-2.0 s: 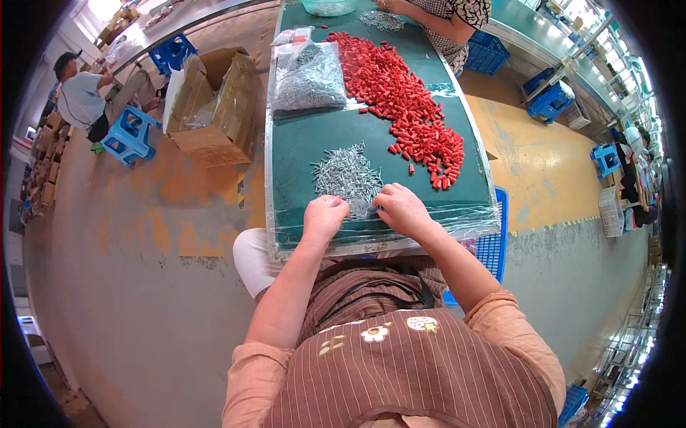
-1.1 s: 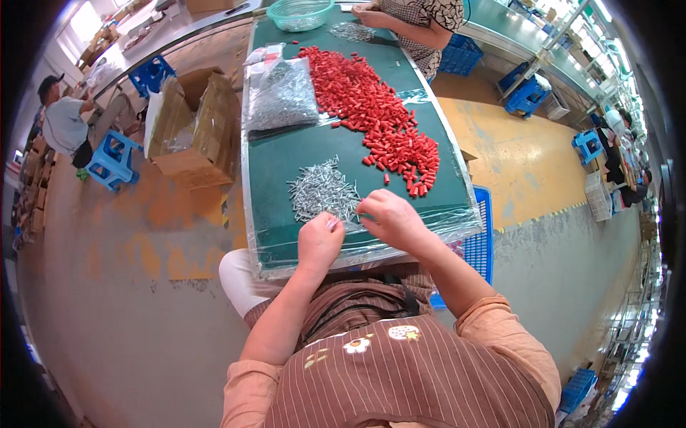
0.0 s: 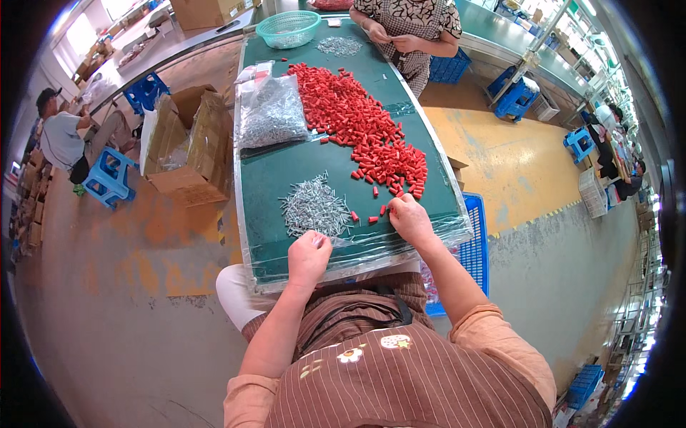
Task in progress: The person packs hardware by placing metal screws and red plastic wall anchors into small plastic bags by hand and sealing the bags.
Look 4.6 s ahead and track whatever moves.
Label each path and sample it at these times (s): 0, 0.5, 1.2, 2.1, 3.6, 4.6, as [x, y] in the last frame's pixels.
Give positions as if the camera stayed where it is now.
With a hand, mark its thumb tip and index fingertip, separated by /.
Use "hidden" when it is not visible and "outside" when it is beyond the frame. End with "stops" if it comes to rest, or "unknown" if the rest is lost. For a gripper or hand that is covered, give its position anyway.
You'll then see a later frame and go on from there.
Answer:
small clear zip bag: [340, 242] [342, 240] [342, 237] [346, 235] [356, 236] [461, 233]
bundle of empty plastic bags: [319, 242] [322, 238] [323, 234] [331, 232] [328, 237] [334, 258]
few red wall anchors: [387, 208] [383, 210] [365, 204] hidden [357, 239] [462, 236]
left hand: [327, 239]/[322, 243] [330, 238]/[325, 242] [329, 234]/[325, 237] [339, 231]/[335, 235] [352, 232]/[351, 233] [340, 236]/[342, 231]
right hand: [393, 211]/[393, 210] [388, 211]/[386, 207] [367, 211]/[365, 205] [359, 236]/[359, 233] [364, 232]/[361, 222] [471, 231]/[470, 224]

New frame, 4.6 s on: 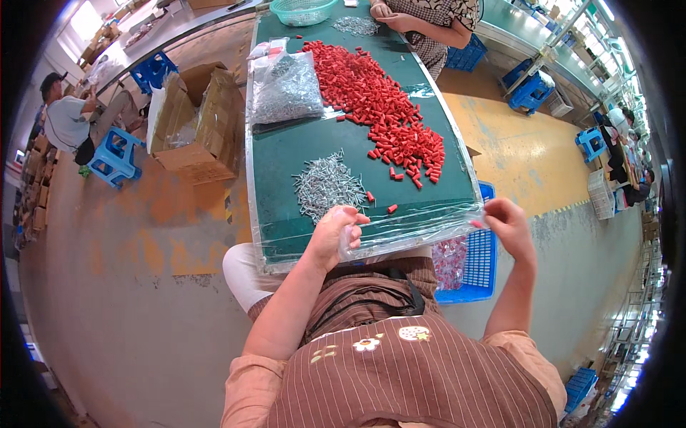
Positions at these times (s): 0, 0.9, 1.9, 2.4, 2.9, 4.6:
small clear zip bag: hidden [361, 220] [356, 235] [367, 233] [372, 241] [334, 247]
bundle of empty plastic bags: [346, 240] [343, 225] [338, 238] [343, 233] [352, 242] [309, 253]
left hand: [354, 217]/[356, 212] [364, 218]/[367, 207] [354, 242]/[354, 239] [360, 234]/[358, 235] [365, 246]/[362, 245] [323, 250]/[323, 253]
right hand: [486, 219]/[486, 212] [367, 227]/[365, 223] [367, 238]/[369, 233] [377, 242]/[386, 239] [382, 244]/[382, 243] [366, 210]/[368, 208]

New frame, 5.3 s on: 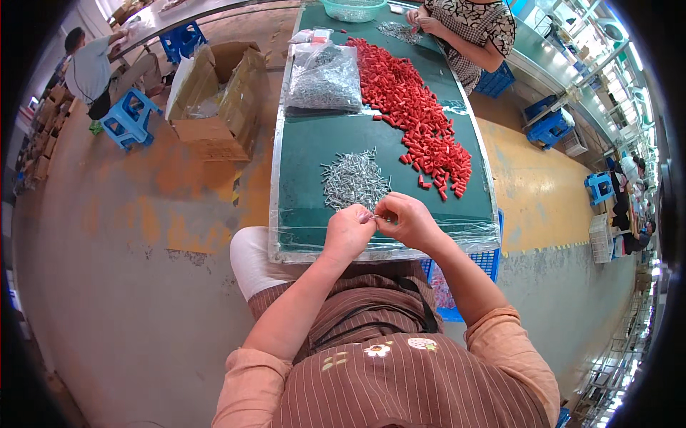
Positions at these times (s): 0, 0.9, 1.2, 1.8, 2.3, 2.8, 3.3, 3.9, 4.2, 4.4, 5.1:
small clear zip bag: [378, 218] [382, 217] [374, 217] [367, 216] [371, 211] [384, 210] [382, 208] [392, 216] [396, 223] [401, 216] [402, 219]
bundle of empty plastic bags: [364, 217] [369, 211] [350, 205] [339, 206] [348, 201] [368, 203] [370, 204] [369, 211] [369, 213] [369, 215] [376, 218]
red wall anchor: [417, 215] [417, 215] [417, 215] [404, 200] [399, 192] hidden hidden hidden [398, 229] [400, 229] [406, 227]
red wall anchor: [397, 200] [397, 200] [397, 200] [397, 200] [398, 189] hidden hidden hidden [395, 228] [397, 228] [403, 227]
left hand: [373, 219]/[367, 221] [375, 214]/[370, 215] [361, 214]/[359, 217] [358, 214]/[354, 218] [357, 210]/[355, 215] [377, 211]/[372, 214] [379, 208]/[372, 213] [389, 215]/[389, 216] [388, 219]/[387, 218] [393, 217]/[393, 217] [398, 218]/[399, 218]
right hand: [380, 224]/[382, 216] [393, 224]/[390, 221] [423, 210]/[421, 202] [404, 203]/[405, 199] [402, 196]/[398, 191] [392, 213]/[388, 207] [399, 215]/[387, 208] [398, 221]/[399, 216] [409, 221]/[410, 217] [412, 216]/[413, 209] [407, 218]/[407, 206]

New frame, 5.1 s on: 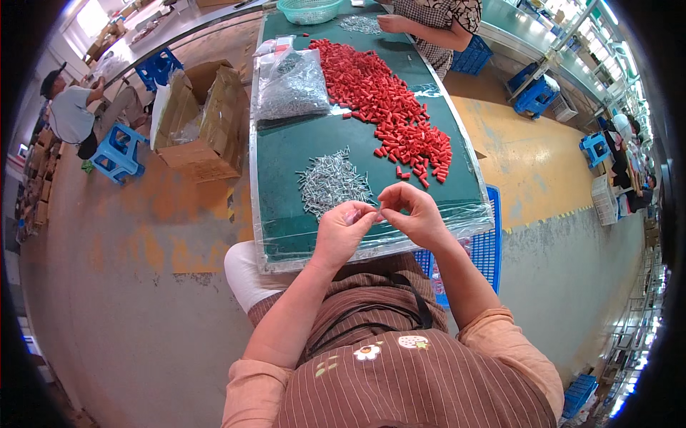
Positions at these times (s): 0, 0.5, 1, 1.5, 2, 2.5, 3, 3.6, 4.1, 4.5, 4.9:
small clear zip bag: [379, 215] [386, 210] [419, 214] [504, 232] hidden hidden hidden hidden hidden hidden hidden
small clear zip bag: hidden hidden hidden hidden hidden [372, 225] [375, 223] [377, 223] [361, 216] [368, 219] [362, 238]
bundle of empty plastic bags: [353, 217] [359, 227] [364, 229] [355, 248] [344, 228] [350, 232] [352, 228] [348, 224] [354, 231] [353, 236] [344, 240]
red wall anchor: [386, 222] [390, 220] [420, 226] hidden hidden hidden hidden hidden hidden hidden hidden
red wall anchor: [381, 222] [385, 221] [414, 225] hidden hidden hidden hidden hidden hidden hidden hidden
left hand: [375, 214]/[376, 214] [385, 224]/[386, 226] [387, 234]/[390, 228] [367, 231]/[373, 223] [366, 227]/[363, 233] [372, 229]/[373, 231] [369, 229]/[368, 226] [366, 230]/[366, 230] [372, 232]/[367, 235] [373, 234]/[368, 238] [357, 236]/[358, 242]
right hand: [385, 213]/[383, 200] [394, 201]/[397, 192] [431, 205]/[433, 198] [516, 221]/[515, 215] [391, 226]/[389, 220] [379, 220]/[379, 220] [384, 229]/[382, 213] [391, 217]/[391, 201] [378, 228]/[378, 225] [379, 230]/[381, 228] [368, 249]/[369, 247]

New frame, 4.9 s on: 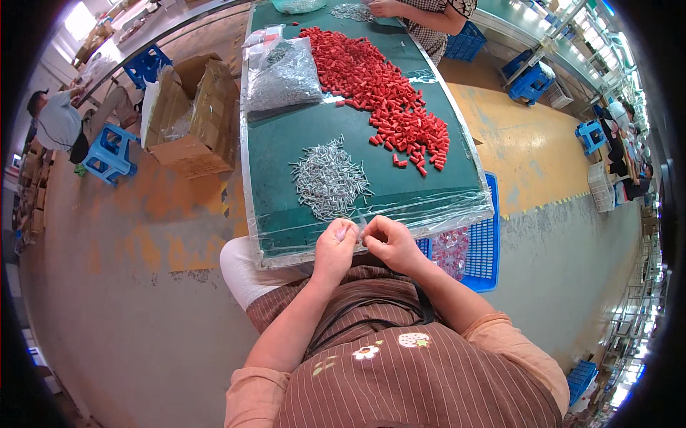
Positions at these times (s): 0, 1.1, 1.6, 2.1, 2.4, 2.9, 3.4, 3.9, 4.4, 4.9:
small clear zip bag: [360, 229] [353, 218] [360, 213] [359, 211] [361, 218] [356, 212] [358, 214] [356, 211] stops
bundle of empty plastic bags: [342, 231] [333, 215] [343, 210] [342, 211] [332, 210] [332, 204] [332, 206] [334, 205] [341, 205] [341, 203]
few red wall anchors: hidden hidden hidden [400, 162] [396, 164] [389, 166] [371, 173] [366, 175] [356, 204] [361, 209]
left hand: [355, 227]/[356, 233] [340, 216]/[338, 219] [358, 215]/[354, 214] [353, 213]/[350, 215] [347, 212]/[345, 215] [344, 207]/[341, 211] [343, 209]/[339, 212] [345, 207]/[339, 209] [353, 205]/[348, 208] [354, 204]/[348, 209]
right hand: [366, 240]/[367, 238] [370, 203]/[373, 199] [365, 217]/[367, 208] [372, 225]/[367, 218] [402, 169]/[393, 162] [397, 165]/[394, 162] [377, 175]/[375, 173] [374, 183]/[372, 179] [364, 210]/[361, 204] [371, 213]/[366, 204]

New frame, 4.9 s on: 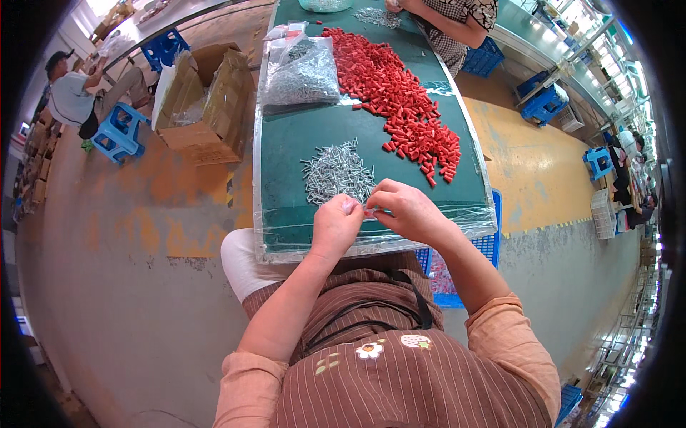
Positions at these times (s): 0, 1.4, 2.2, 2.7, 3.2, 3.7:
small clear zip bag: [368, 213] [376, 212] [414, 226] hidden hidden hidden
bundle of empty plastic bags: [348, 205] [343, 214] [358, 214] [363, 235] [362, 240] [350, 220]
few red wall anchors: [369, 213] [378, 216] [418, 230] hidden hidden hidden
left hand: [361, 207]/[355, 211] [365, 213]/[366, 212] [380, 218]/[381, 213] [374, 217]/[380, 201] [375, 220]/[381, 212] [372, 218]/[371, 215]
right hand: [378, 218]/[373, 209] [389, 209]/[386, 196] [422, 227]/[425, 218] [459, 225]/[459, 218] [390, 219]/[392, 218] [395, 223]/[398, 221]

